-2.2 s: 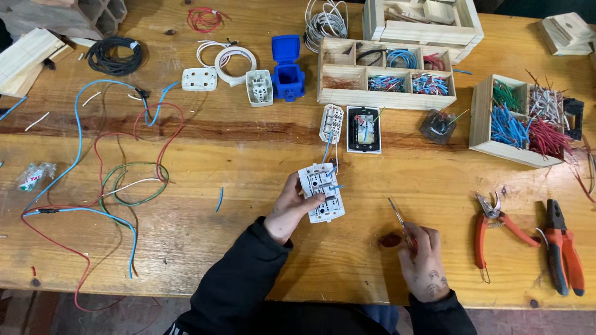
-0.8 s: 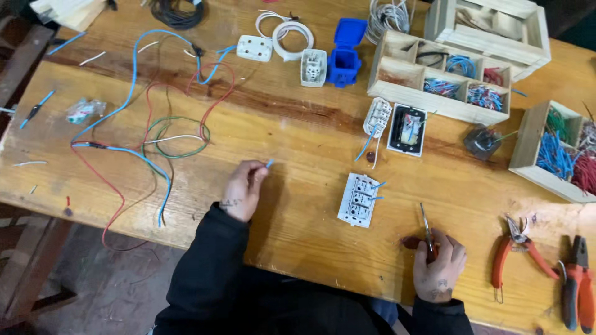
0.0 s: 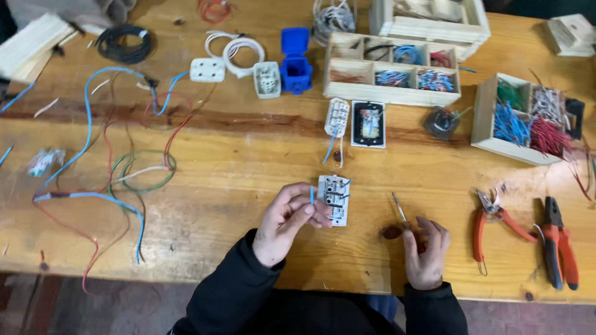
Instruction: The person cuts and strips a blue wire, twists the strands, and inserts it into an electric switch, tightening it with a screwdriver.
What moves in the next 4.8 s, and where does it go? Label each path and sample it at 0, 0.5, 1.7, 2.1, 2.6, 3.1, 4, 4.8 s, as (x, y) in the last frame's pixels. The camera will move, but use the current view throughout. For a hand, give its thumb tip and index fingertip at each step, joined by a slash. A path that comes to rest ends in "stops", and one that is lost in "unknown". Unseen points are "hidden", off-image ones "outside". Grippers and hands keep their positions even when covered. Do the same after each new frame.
short blue wire: (312, 197) (327, 197) (347, 189) (352, 188) (349, 187) (344, 186) (343, 189) (369, 202)
red-handled screwdriver: (403, 219) (422, 225) stops
orange-handled wire stripper: (492, 216) (492, 216) (360, 204) (357, 202) (353, 202) (351, 200) (401, 233) (477, 210)
left hand: (312, 210)/(316, 193) (323, 207)/(325, 191) (340, 198)/(343, 190) (345, 196)/(348, 188) (340, 198)/(344, 189) (339, 196)/(341, 190) (337, 195)/(337, 189) (362, 206)/(361, 199)
right hand: (409, 234)/(423, 221) (464, 230)/(511, 202) (356, 221)/(366, 181) (356, 217)/(364, 180) (353, 214)/(358, 177) (354, 212)/(358, 185) (416, 250)/(400, 232) (398, 206)/(387, 192)

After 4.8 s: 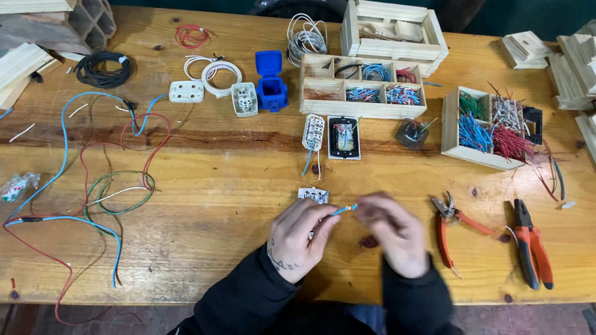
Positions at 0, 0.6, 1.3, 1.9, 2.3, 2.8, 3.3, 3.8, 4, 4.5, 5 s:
short blue wire: (341, 211) (325, 208) (318, 189) (332, 224) (327, 207) (326, 213) (330, 213) (327, 216) (334, 216) (331, 215) (330, 207)
left hand: (337, 216)/(336, 210) (320, 214)/(323, 208) (316, 194)/(317, 188) (325, 229)/(332, 237) (327, 211)/(321, 207) (340, 233)/(327, 209) (342, 227)/(333, 216) (341, 226)/(332, 214) (331, 223)/(340, 232) (330, 219)/(344, 218) (328, 214)/(325, 212)
right hand: (374, 215)/(365, 202) (390, 146)/(386, 140) (323, 191)/(321, 185) (340, 214)/(337, 220) (334, 207)/(332, 208) (336, 207)/(335, 212) (341, 205)/(341, 213) (342, 206)/(343, 215) (344, 205)/(342, 215) (422, 162)/(430, 195) (364, 191)/(359, 188)

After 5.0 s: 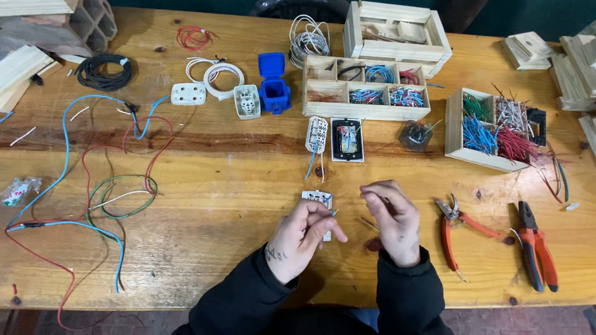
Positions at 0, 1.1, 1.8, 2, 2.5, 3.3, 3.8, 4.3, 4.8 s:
short blue wire: (332, 213) (336, 249) (300, 243) (335, 273) (356, 251) (360, 252) (355, 249) (347, 246) (344, 242)
left hand: (331, 220)/(328, 218) (337, 244)/(335, 262) (299, 240)/(304, 237) (332, 270)/(335, 266) (325, 243)/(306, 188) (325, 247)/(316, 211) (323, 247)/(317, 211) (329, 240)/(319, 204) (327, 242)/(312, 206)
right hand: (367, 196)/(361, 193) (366, 214)/(359, 220) (384, 251)/(383, 267) (345, 280)/(332, 271) (361, 255)/(356, 246) (352, 251)/(350, 244) (346, 247)/(346, 241) (339, 238)/(336, 235) (336, 237)/(332, 233)

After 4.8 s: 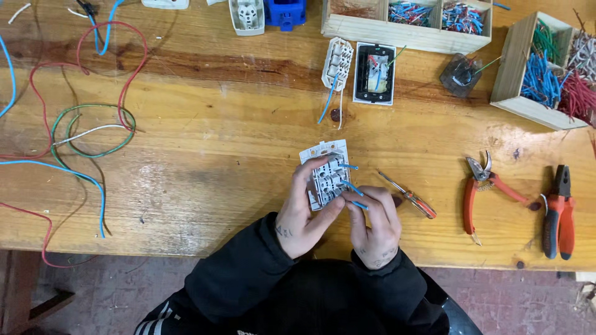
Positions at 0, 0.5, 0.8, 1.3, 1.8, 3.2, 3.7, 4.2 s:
white triple electric switch: (327, 175) (331, 188) (327, 189) (321, 189) (318, 184) (321, 192) stops
short blue wire: (359, 205) (316, 209) (311, 210) (309, 207) (309, 202) hidden hidden hidden
red-handled screwdriver: (407, 195) (407, 195) (415, 202) (406, 230) (380, 213) (380, 225) (371, 222) (363, 219)
left hand: (339, 206)/(324, 161) (322, 207)/(316, 147) (309, 207)/(312, 139) (308, 208)/(318, 156) (311, 206)/(315, 153) (315, 208)/(326, 166) stops
right hand: (350, 198)/(345, 193) (405, 216)/(416, 198) (415, 214)/(416, 199) (456, 247)/(467, 229) (432, 235)/(440, 228) (377, 248)/(377, 209) (372, 223)/(359, 219) (363, 222)/(350, 218)

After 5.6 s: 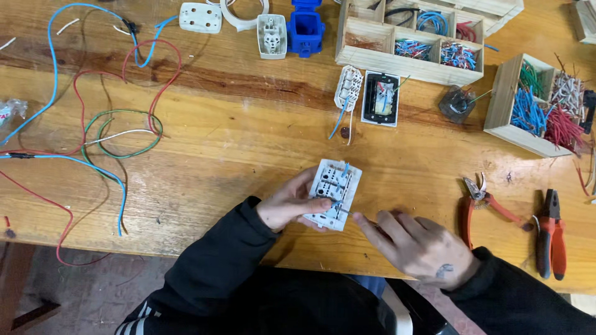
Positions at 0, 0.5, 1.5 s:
left hand: (327, 206)/(336, 177) (327, 204)/(328, 167) (331, 212)/(335, 167)
right hand: (383, 233)/(356, 216) (375, 215)/(358, 208) (393, 241)/(361, 219)

